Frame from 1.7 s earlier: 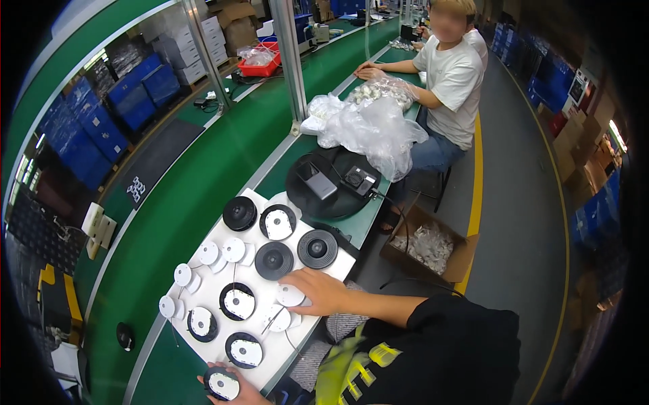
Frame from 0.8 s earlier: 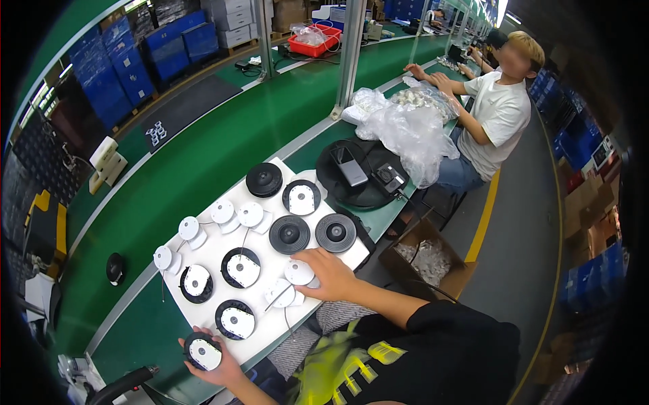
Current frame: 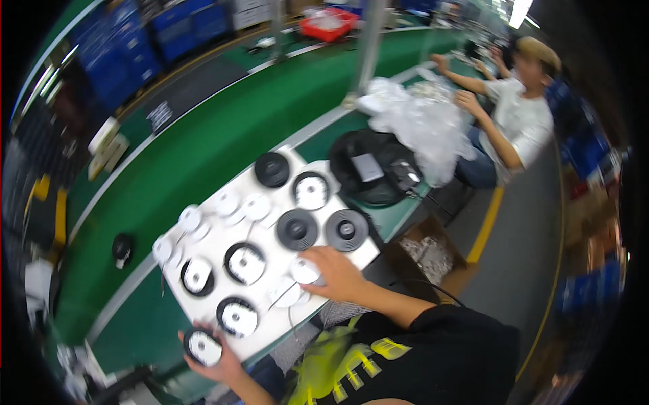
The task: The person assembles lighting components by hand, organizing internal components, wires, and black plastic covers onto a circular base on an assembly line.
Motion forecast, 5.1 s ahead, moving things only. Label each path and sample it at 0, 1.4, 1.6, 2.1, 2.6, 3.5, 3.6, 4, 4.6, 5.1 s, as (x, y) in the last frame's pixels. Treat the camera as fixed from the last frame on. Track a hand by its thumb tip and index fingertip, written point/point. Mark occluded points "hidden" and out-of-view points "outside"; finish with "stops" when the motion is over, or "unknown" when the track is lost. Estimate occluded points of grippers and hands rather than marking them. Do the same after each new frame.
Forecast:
black round cover with white insert: (123, 246) (123, 246) (123, 246) (123, 246) (123, 246) (123, 246) (123, 246) (123, 246) (123, 246) (199, 166)
black round base with white plate: (122, 255) (122, 255) (122, 255) (122, 255) (122, 255) (122, 255) (122, 255) (122, 255) (122, 255) (189, 180)
right hand: (305, 286)/(304, 254) (303, 287)/(304, 255) (302, 286)/(303, 255) (302, 284)/(303, 253) (302, 283)/(303, 251) (303, 289)/(303, 257) (304, 288)/(304, 256) (303, 288)/(303, 256) (320, 283)/(319, 253) (201, 167)/(195, 136)

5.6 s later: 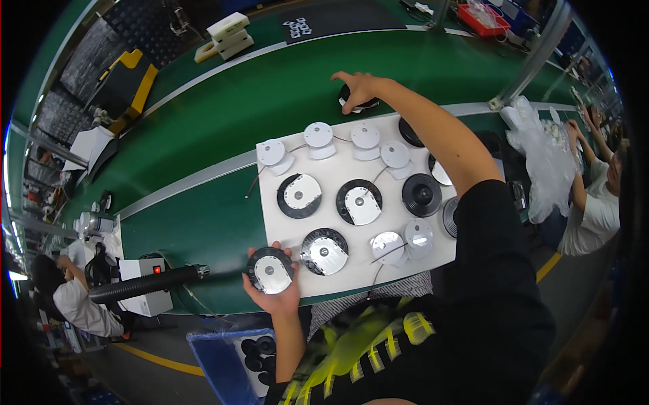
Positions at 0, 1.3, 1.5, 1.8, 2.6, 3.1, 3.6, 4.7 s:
black round base with white plate: (271, 271) (262, 269) (261, 269) (259, 271) (258, 271) (259, 267) (259, 265) (281, 256)
black round cover with white insert: (358, 96) (473, 106) (488, 121) (487, 144) (460, 150) (477, 153) stops
black round base with white plate: (354, 103) (449, 125) stops
left hand: (242, 274)/(251, 248) (241, 270)/(243, 243) (241, 270)/(243, 243) (241, 273)/(243, 245) (237, 274)/(240, 247) (238, 268)/(240, 241) (239, 267)/(237, 243) (256, 258)/(261, 233)
right hand: (350, 113)/(336, 78) (462, 88)/(462, 73) (498, 99)/(484, 93) (500, 126)/(490, 117) (468, 130)/(475, 118) (501, 136)/(495, 113) (397, 278)/(362, 270) (453, 239)/(445, 236)

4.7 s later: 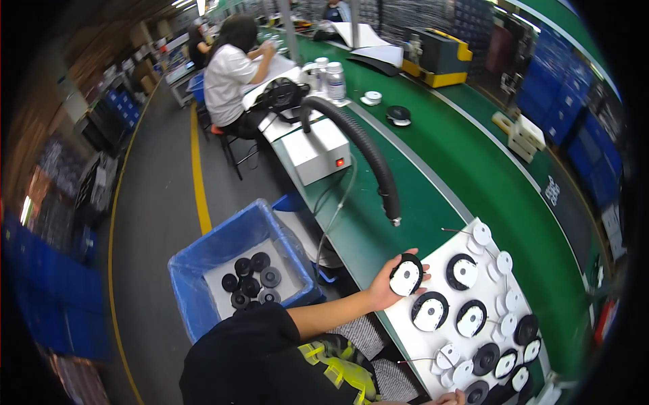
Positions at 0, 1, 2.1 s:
black round base with white plate: (406, 275) (396, 264) (392, 262)
left hand: (399, 256)/(417, 251) (392, 245)/(411, 243) (384, 243)/(405, 240)
right hand: (460, 397)/(457, 391) (442, 381)/(450, 378) (438, 382)/(445, 379)

